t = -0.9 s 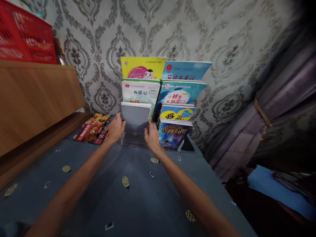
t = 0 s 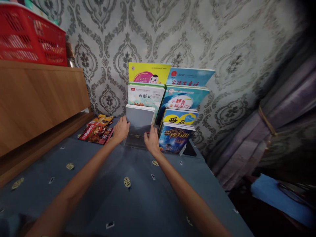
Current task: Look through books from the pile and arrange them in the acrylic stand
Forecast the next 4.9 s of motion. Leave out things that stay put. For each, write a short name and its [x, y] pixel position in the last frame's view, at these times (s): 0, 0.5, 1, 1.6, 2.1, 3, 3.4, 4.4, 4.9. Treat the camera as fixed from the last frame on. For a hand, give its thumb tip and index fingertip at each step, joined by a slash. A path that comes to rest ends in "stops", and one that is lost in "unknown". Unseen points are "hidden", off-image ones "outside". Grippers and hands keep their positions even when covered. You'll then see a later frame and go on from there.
red book with mask cover: [95, 134] [95, 134] [95, 134] [94, 138] [93, 142] [107, 163] [110, 164] [165, 194] [162, 193]
left hand: [128, 123]/[127, 121] [118, 135]/[118, 129] [109, 142]/[104, 137] unknown
right hand: [146, 133]/[149, 123] [145, 151]/[141, 141] [141, 162]/[136, 160] [141, 162]/[135, 160] [141, 162]/[136, 160] [140, 162]/[135, 160] [139, 161]/[136, 159] [155, 169]/[152, 168] [152, 171]/[148, 169]

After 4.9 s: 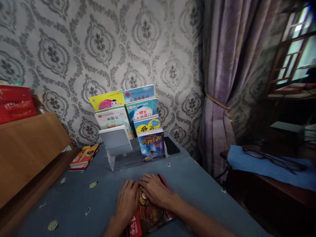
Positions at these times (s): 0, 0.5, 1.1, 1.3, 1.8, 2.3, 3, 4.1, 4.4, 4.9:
red book with mask cover: [147, 207] [148, 204] [146, 207] [145, 210] [146, 235] [145, 231] [142, 221] [137, 210] stops
left hand: [135, 189]/[140, 188] [136, 190]/[138, 185] [132, 190]/[133, 191] [131, 192]/[131, 193] [132, 195]/[134, 188] [132, 195]/[133, 194] [126, 190]/[130, 192] [126, 189]/[129, 188] [130, 189]/[133, 187] [141, 185]/[145, 180]
right hand: [141, 188]/[138, 187] [155, 184]/[151, 180] [156, 183]/[155, 179] [155, 183]/[153, 180] [136, 187]/[125, 181] [143, 205]/[137, 197] [153, 198]/[148, 191] [148, 182]/[142, 177] [149, 177]/[145, 171] [150, 176]/[147, 168]

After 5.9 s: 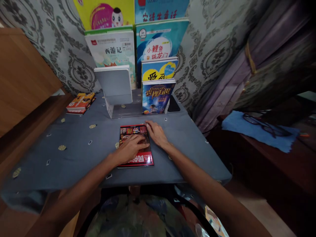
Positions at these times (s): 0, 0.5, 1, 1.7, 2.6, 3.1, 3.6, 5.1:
red book with mask cover: [135, 145] [135, 144] [131, 157] [137, 160] [134, 152] [134, 151] [134, 150] [129, 148]
left hand: [140, 146]/[150, 146] [141, 153]/[151, 150] [139, 140]/[129, 135] [137, 150]/[137, 143] [132, 142]/[129, 137] [131, 141]/[131, 136] [141, 141]/[142, 135] [149, 176]/[147, 161]
right hand: [147, 125]/[143, 122] [146, 125]/[142, 124] [155, 119]/[151, 117] [149, 124]/[146, 126] [149, 127]/[145, 127] [149, 128]/[145, 126] [150, 127]/[145, 125] [147, 129]/[144, 128]

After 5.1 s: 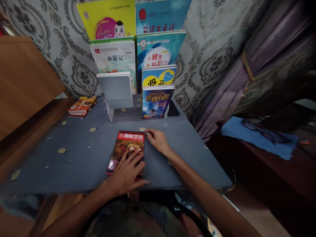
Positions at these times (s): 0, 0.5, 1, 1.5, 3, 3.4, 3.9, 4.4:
red book with mask cover: [128, 152] [130, 154] [129, 150] [129, 150] [130, 150] [132, 149] [133, 143] [125, 131]
left hand: [147, 181]/[145, 166] [127, 152]/[126, 141] [118, 137]/[116, 134] [145, 146]/[135, 144] unknown
right hand: [147, 133]/[143, 132] [143, 138]/[140, 136] [139, 137]/[138, 133] [139, 139]/[136, 137] [140, 139]/[135, 135] [143, 137]/[138, 135] [147, 128]/[142, 132] [140, 132]/[135, 130]

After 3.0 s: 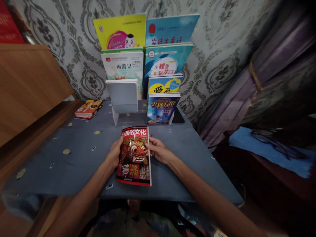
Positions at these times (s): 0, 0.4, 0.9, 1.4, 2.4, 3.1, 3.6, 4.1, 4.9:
red book with mask cover: [134, 155] [136, 154] [137, 149] [130, 137] [131, 134] [132, 134] [126, 129] [123, 114] [124, 91]
right hand: [145, 145]/[140, 141] [148, 144]/[143, 141] [153, 135]/[147, 138] [145, 138]/[140, 136] [142, 143]/[139, 138] [142, 143]/[139, 140] [140, 138]/[137, 138] [135, 119]/[132, 121] [137, 96]/[134, 96]

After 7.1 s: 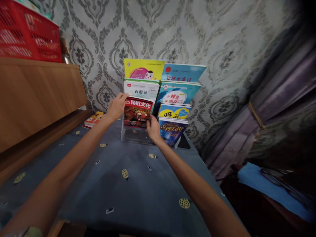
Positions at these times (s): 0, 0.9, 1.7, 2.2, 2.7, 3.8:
left hand: [126, 101]/[129, 96] [124, 105]/[129, 98] [123, 112]/[121, 100] [123, 113]/[122, 99] [123, 115]/[121, 100] [103, 125]/[98, 123]
right hand: [148, 121]/[146, 115] [146, 126]/[145, 118] [145, 127]/[146, 117] [144, 127]/[146, 117] [143, 133]/[145, 122] [131, 166]/[126, 160]

